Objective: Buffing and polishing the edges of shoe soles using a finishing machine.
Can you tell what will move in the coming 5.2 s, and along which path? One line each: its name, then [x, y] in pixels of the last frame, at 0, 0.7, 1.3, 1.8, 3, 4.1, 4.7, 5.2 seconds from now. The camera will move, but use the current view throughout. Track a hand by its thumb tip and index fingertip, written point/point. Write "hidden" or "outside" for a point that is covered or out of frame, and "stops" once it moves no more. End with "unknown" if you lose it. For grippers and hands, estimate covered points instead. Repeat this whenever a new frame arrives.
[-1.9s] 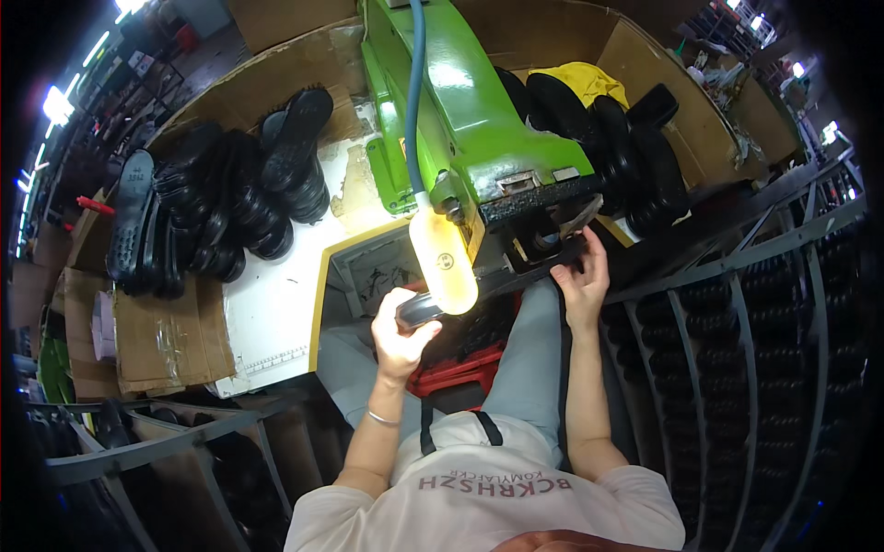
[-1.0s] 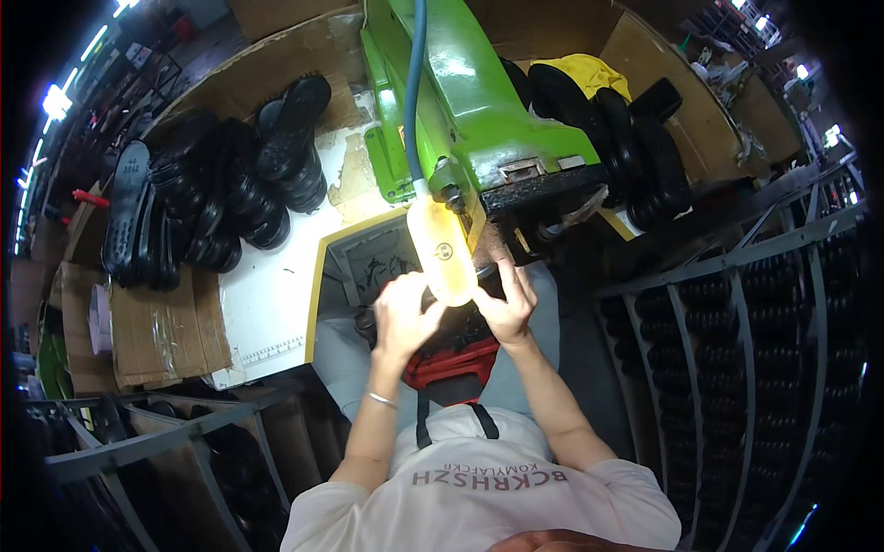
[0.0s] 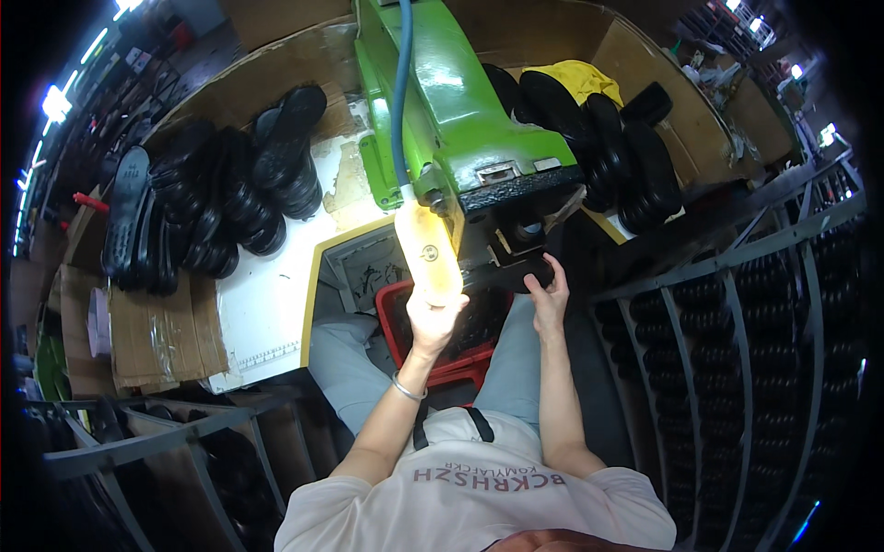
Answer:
black shoe sole: [495, 280] [502, 273] [440, 297] [453, 285] [421, 296] [661, 177] [653, 169] [653, 169]
black shoe sole: [289, 135] [289, 135] [289, 135] [289, 135] [289, 135] [270, 176] [466, 297] [455, 285]
left hand: [468, 298]/[448, 275] [470, 293]/[449, 282] [373, 330]/[355, 328] [446, 306]/[422, 282] [359, 342]/[340, 335] [248, 235]/[237, 217] [407, 346]/[387, 306] [395, 331]/[376, 306]
right hand: [525, 276]/[544, 254] [548, 270]/[576, 250] [504, 283]/[535, 246] [467, 292]/[487, 265] [473, 285]/[509, 253] [639, 165]/[641, 148] [525, 289]/[550, 240] [497, 274]/[543, 231]

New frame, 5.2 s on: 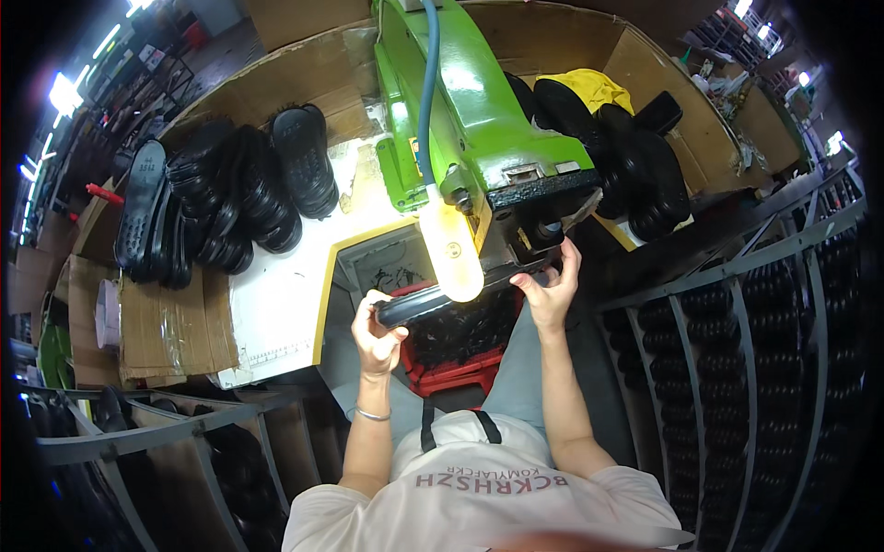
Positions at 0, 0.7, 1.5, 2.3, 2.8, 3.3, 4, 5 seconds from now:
black shoe sole: [470, 286] [464, 287] [509, 278] [445, 296] [500, 279] [498, 274] [467, 289] [495, 282]
left hand: [409, 331]/[390, 306] [456, 295]/[449, 278] [492, 297]/[478, 281] [372, 320]/[353, 312] [446, 307]/[414, 293] [453, 299]/[419, 294] [451, 313]/[430, 294] [446, 314]/[424, 289]
right hand: [510, 276]/[555, 236] [458, 294]/[505, 261] [529, 280]/[541, 268] [502, 290]/[537, 251] [554, 276]/[589, 245] [556, 265]/[589, 231] [473, 297]/[499, 268] [552, 276]/[576, 258]

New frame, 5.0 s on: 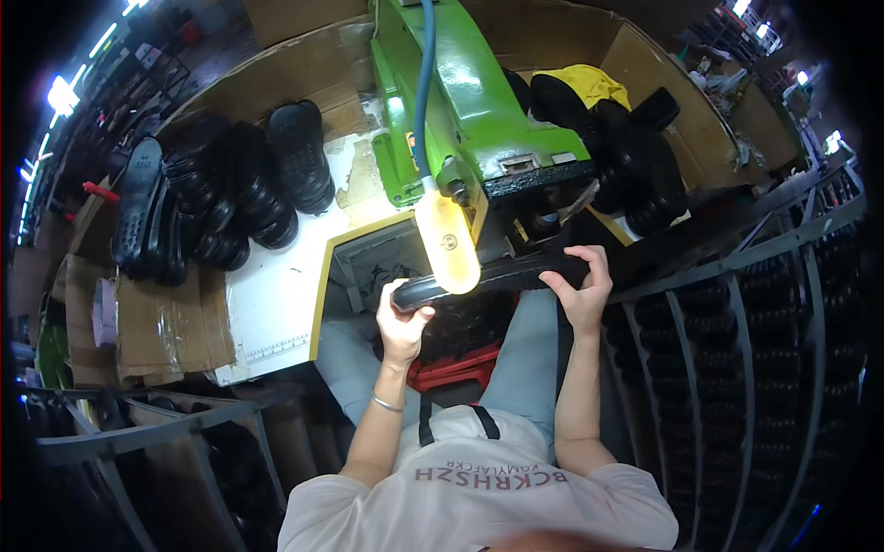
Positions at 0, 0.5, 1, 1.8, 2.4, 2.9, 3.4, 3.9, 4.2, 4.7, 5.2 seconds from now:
black shoe sole: [490, 276] [522, 271] [505, 273] [521, 268] [507, 313] [688, 180] [661, 169] stops
black shoe sole: [300, 152] [300, 152] [300, 152] [300, 152] [300, 152] [315, 146] [303, 159] [316, 309] [463, 312] [474, 277] [440, 289]
left hand: [441, 309]/[420, 284] [497, 295]/[467, 267] [487, 302]/[451, 279] [453, 304]/[438, 274] [470, 364]/[473, 345] [320, 181]/[313, 171] [276, 207]/[272, 205] [266, 377]/[265, 382] [393, 346]/[386, 334] [423, 308]/[397, 286] [409, 315]/[396, 299]
right hand: [548, 270]/[572, 252] [570, 264]/[588, 251] [552, 266]/[564, 247] [572, 264]/[595, 250] [520, 319]/[531, 282] [704, 213]/[710, 191] [627, 234]/[635, 221] [439, 313]/[440, 269] [531, 290]/[545, 248] [523, 262]/[555, 226] [450, 291]/[504, 251]

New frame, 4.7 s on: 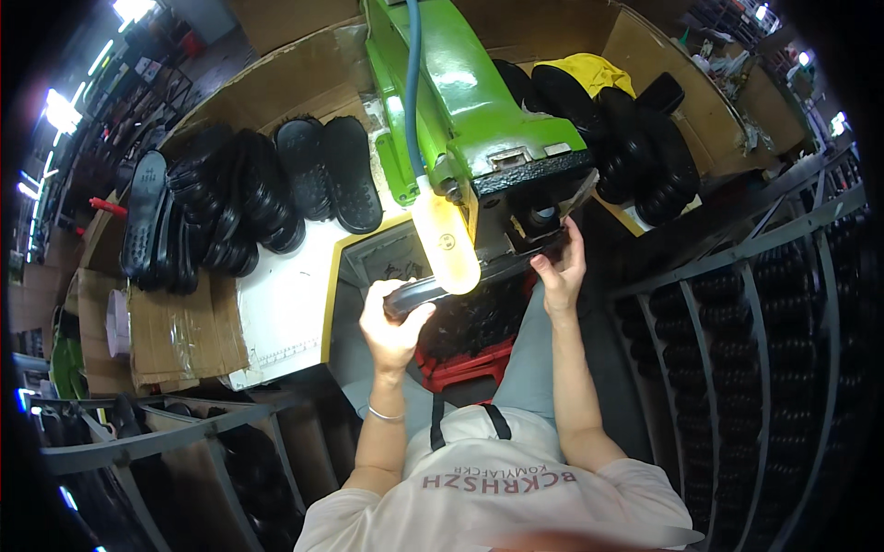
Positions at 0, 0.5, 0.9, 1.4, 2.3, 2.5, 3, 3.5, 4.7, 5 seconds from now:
black shoe sole: [481, 273] [447, 287] [476, 275] [529, 264] [515, 258] [504, 262] [426, 295] [509, 264] [476, 277] [489, 271]
left hand: [431, 306]/[404, 285] [419, 314]/[406, 298] [477, 294]/[465, 275] [494, 288]/[477, 272] [477, 284]/[456, 272] [440, 290]/[429, 279] [358, 325]/[347, 316] [473, 287]/[442, 276] [468, 287]/[450, 264] [488, 290]/[466, 267]
right hand: [532, 257]/[563, 218] [458, 289]/[511, 245] [488, 286]/[500, 255] [562, 259]/[587, 242] [570, 249]/[597, 223] [565, 253]/[594, 219] [492, 288]/[518, 251] [571, 263]/[604, 235] [488, 279]/[502, 257] [501, 274]/[503, 252]

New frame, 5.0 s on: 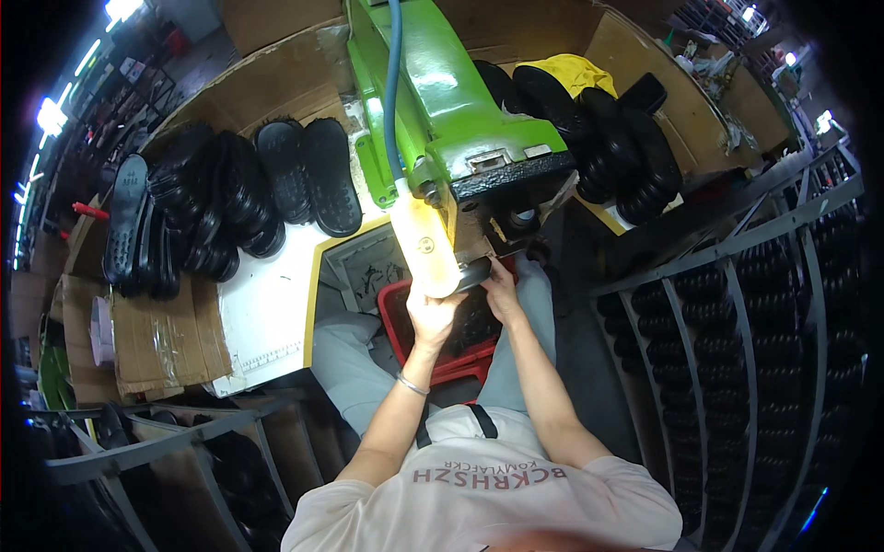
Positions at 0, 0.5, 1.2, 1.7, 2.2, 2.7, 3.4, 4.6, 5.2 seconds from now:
black shoe sole: [467, 273] [508, 262] [436, 313] [396, 268] [330, 168] [335, 165] [333, 168] stops
black shoe sole: [330, 175] [330, 175] [330, 175] [293, 269] [229, 324] stops
stack of black shoe soles: [283, 170] [283, 170] [283, 170] [283, 170] [283, 170] [282, 177] [219, 363] [198, 365] [216, 351]
black shoe sole: hidden hidden hidden hidden hidden hidden hidden [203, 343] [223, 372]
left hand: [466, 292]/[443, 270] [453, 303]/[427, 274] [391, 341]/[375, 304] [283, 342]/[271, 310] [244, 354]/[220, 358] [333, 240]/[309, 210] [281, 425]/[253, 412] [233, 384]/[226, 388] [189, 478]/[200, 476]
right hand: [480, 276]/[481, 253] [555, 255]/[581, 242] [457, 347]/[446, 324] [439, 296]/[433, 258] [351, 227]/[352, 199] [365, 224]/[357, 207] [363, 232]/[358, 210] [494, 307]/[496, 291] [461, 335]/[466, 319]

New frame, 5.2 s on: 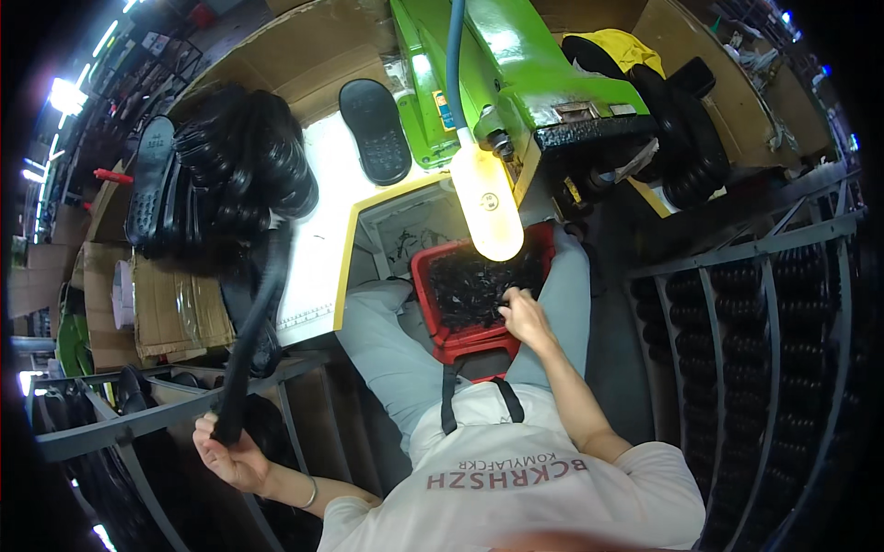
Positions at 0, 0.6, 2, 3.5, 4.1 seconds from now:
black shoe sole: [253, 331] [533, 253] [504, 241] [555, 230] [445, 263]
left hand: [208, 440]/[220, 438] [479, 290]/[456, 266] [481, 253]/[475, 238] [503, 255]/[488, 237] [379, 292]/[359, 282]
right hand: [501, 305]/[507, 290] [595, 247]/[627, 206] [503, 248]/[538, 225] [601, 228]/[643, 209] [507, 258]/[541, 223]

